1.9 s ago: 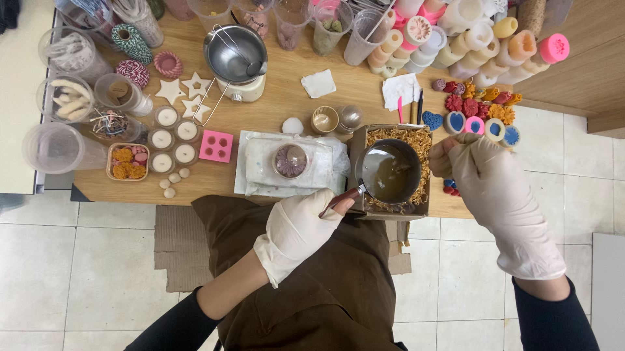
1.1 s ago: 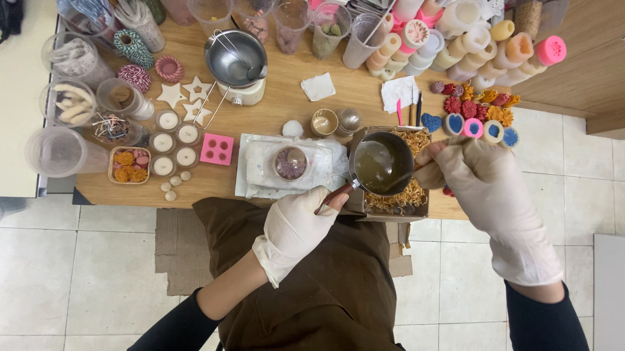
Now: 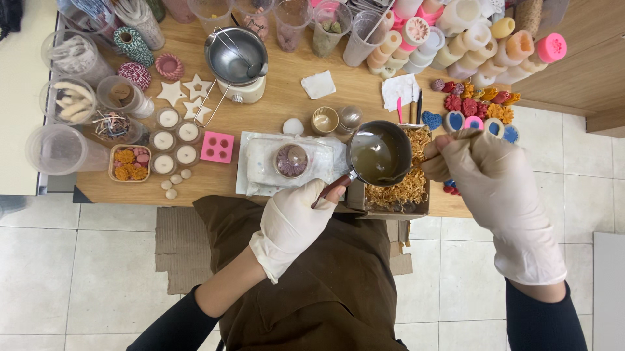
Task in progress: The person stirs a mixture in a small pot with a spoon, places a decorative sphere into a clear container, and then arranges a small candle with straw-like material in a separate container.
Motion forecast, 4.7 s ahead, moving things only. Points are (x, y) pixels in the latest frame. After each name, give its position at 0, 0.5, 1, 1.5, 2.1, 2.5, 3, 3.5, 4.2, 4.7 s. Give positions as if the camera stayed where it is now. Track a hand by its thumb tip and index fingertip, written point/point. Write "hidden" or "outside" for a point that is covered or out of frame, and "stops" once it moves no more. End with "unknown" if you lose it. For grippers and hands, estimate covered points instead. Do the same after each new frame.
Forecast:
thin gold stirring spoon: (422, 161) (419, 142) (434, 157) (407, 141) (401, 153) (401, 163) (407, 145) (407, 151) (425, 151) (394, 172)
left hand: (343, 191)/(316, 205) (342, 191)/(316, 206) (338, 187)/(317, 202) (343, 193)/(317, 209) (342, 195)/(317, 208) (339, 193)/(319, 201) (337, 192)/(319, 197) (331, 190)/(312, 198) stops
right hand: (446, 141)/(436, 156) (455, 127)/(444, 137) (474, 135)/(460, 149) (436, 128)/(429, 142) (421, 152)/(412, 157) (407, 176)/(399, 171) (435, 134)/(419, 139) (430, 144)/(416, 154) (461, 151)/(448, 149) (408, 183)/(405, 171)

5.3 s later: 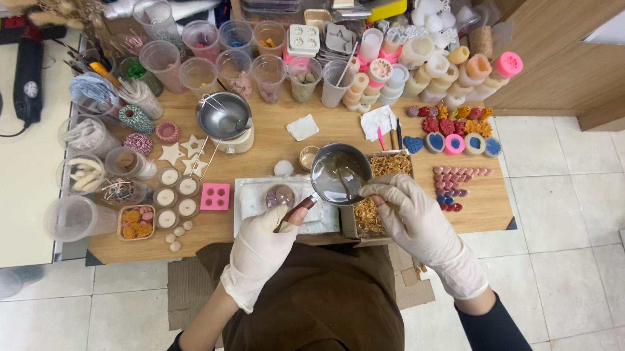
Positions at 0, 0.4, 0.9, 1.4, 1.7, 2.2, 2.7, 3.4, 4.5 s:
small metal pot with wooden handle: (341, 175) (338, 171) (341, 171) (342, 172) (341, 173) (338, 171) (340, 175) (340, 175) (330, 131)
thin gold stirring spoon: (355, 192) (353, 190) (373, 175) (362, 178) (372, 169) (370, 162) (362, 161) (345, 161) (358, 127)
left hand: (302, 215)/(295, 217) (303, 208)/(291, 218) (303, 210)/(290, 219) (304, 211)/(291, 219) (302, 211)/(290, 219) (300, 211)/(290, 216) (303, 211)/(289, 220) (302, 214)/(289, 223) (292, 165)/(294, 166)
right hand: (376, 199)/(367, 191) (373, 204)/(365, 193) (395, 176)/(385, 178) (384, 173)/(370, 178) (395, 159)/(385, 166) (387, 154)/(380, 166) (378, 156)/(370, 164) (356, 168)/(355, 165) (360, 152)/(374, 127)

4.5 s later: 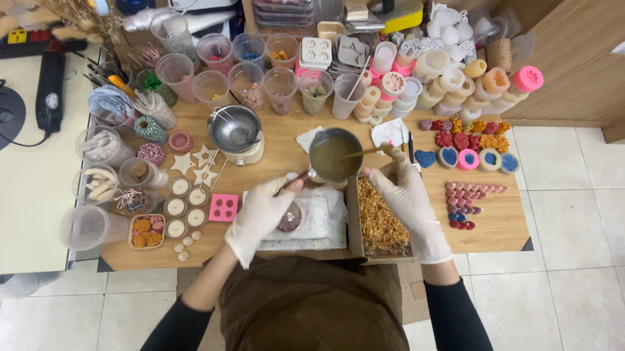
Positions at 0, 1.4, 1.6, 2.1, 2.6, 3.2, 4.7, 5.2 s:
small metal pot with wooden handle: (335, 155) (311, 128) stops
thin gold stirring spoon: (364, 152) (330, 125) (328, 131) stops
purple candle in clear dome container: (289, 217) (289, 217) (289, 217) (289, 217) (281, 222) (289, 217) (300, 205) (300, 205)
clear plastic cup of twine: (175, 37) (175, 37) (175, 37) (175, 37) (175, 37) (175, 37) (166, 25) (164, 27)
left hand: (297, 186)/(299, 186) (284, 155)/(273, 154) (264, 170)/(256, 162) (222, 218)/(219, 213) (247, 240)/(247, 223) (271, 240)/(265, 212) (181, 56)/(178, 51) (184, 59)/(181, 46)
right hand: (367, 174)/(382, 148) (352, 229)/(358, 195) (322, 233)/(322, 199) (300, 271)/(306, 228) (267, 253)/(281, 204) (282, 238)/(290, 201) unknown

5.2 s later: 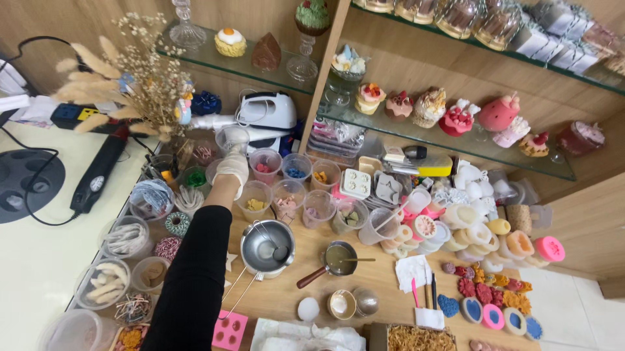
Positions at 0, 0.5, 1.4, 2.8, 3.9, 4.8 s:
clear plastic cup of twine: (232, 142) (247, 128) outside outside (464, 290) (428, 254)
green and white twine bundle: hidden hidden outside outside (498, 330) (511, 311)
left hand: (241, 170)/(241, 158) (255, 153)/(257, 137) outside outside (447, 312)/(448, 255) (420, 275)/(419, 249)

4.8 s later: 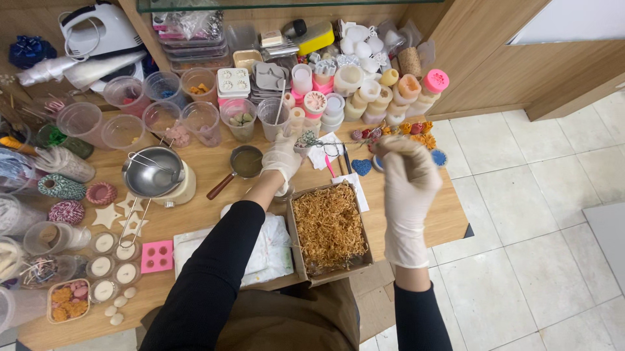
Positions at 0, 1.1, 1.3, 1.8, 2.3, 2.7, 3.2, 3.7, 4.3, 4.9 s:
clear plastic cup of twine: (302, 134) (300, 147) stops
green and white twine bundle: (314, 143) (329, 241) (330, 242) (338, 239) (348, 232) (337, 257) (332, 249) (321, 240) stops
green and white twine strand: hidden hidden hidden hidden (362, 234) (382, 230) (409, 206) (374, 206) (367, 218) (329, 233)
left hand: (302, 156)/(298, 134) (288, 254)/(285, 236) (300, 258)/(299, 235) (317, 254)/(317, 235) (358, 239)/(357, 226) (341, 236)/(343, 235) (332, 232)/(326, 238) (268, 188)/(266, 206) (225, 199)/(231, 204) (167, 235)/(181, 234)
right hand: (385, 155)/(386, 147) (347, 245)/(343, 227) (362, 251)/(360, 231) (349, 239)/(359, 241) (377, 233)/(372, 230) (424, 199)/(416, 200) (551, 122)/(545, 130) (468, 156)/(467, 159) (502, 203)/(503, 206) (482, 190)/(475, 192)

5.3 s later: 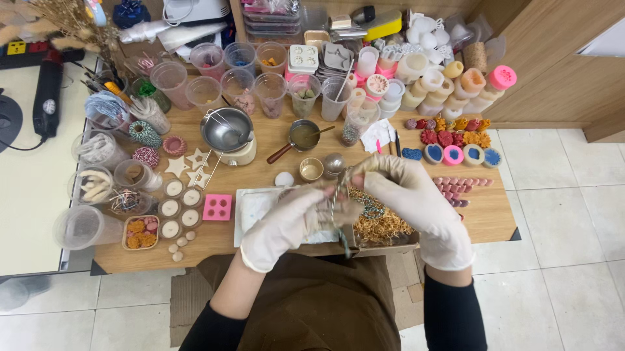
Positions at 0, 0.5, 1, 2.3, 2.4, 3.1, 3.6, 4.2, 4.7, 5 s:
green and white twine strand: (338, 190) (347, 190) (343, 206) (328, 193) (326, 190) (299, 224) (288, 241) (269, 203) (279, 187) (287, 188)
left hand: (319, 186)/(335, 189) (321, 204)/(330, 212) (312, 198)/(328, 203) (259, 195)/(247, 205) (222, 197)/(212, 208) (228, 256)/(223, 264) (249, 249)/(250, 252) (271, 206)/(270, 200) (279, 193)/(267, 180) (295, 196)/(295, 180)
right hand: (365, 185)/(357, 185) (383, 173)/(377, 171) (377, 195)/(369, 196) (399, 198)/(399, 201) (412, 187)/(416, 195) (372, 181)/(367, 183) (302, 211)/(301, 212) (297, 216)/(296, 182) (294, 218)/(291, 181) (295, 219)/(289, 183)

